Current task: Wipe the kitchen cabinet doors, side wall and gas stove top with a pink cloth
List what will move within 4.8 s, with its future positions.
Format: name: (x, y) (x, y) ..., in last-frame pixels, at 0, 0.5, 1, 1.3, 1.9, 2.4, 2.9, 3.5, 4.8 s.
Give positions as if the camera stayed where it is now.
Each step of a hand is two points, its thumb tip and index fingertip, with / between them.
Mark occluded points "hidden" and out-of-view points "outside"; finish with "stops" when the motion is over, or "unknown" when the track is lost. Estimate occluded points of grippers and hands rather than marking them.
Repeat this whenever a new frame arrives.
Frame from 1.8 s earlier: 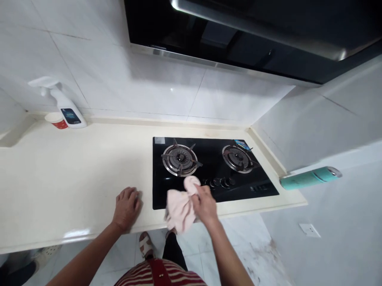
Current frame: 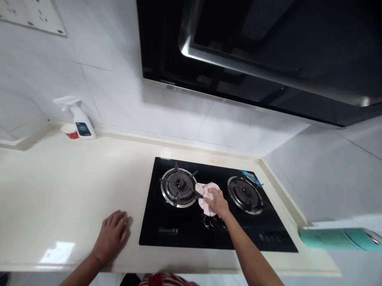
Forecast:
pink cloth: (206, 197) (198, 170) (176, 161) (171, 160) (159, 165) (153, 170) (162, 169) (143, 182) outside
right hand: (208, 195)/(211, 190) (197, 172)/(197, 164) (177, 165)/(174, 159) (172, 164)/(168, 159) (156, 169)/(156, 163) (154, 165)/(152, 161) (164, 166)/(164, 160) (144, 189)/(143, 175) outside

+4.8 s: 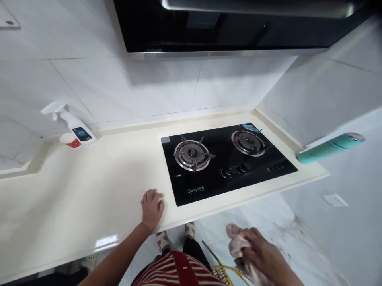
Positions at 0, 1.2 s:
pink cloth: (244, 252) (153, 199)
left hand: (160, 202)/(163, 197) (138, 206)/(137, 194)
right hand: (246, 247)/(239, 236) (186, 198)/(182, 192)

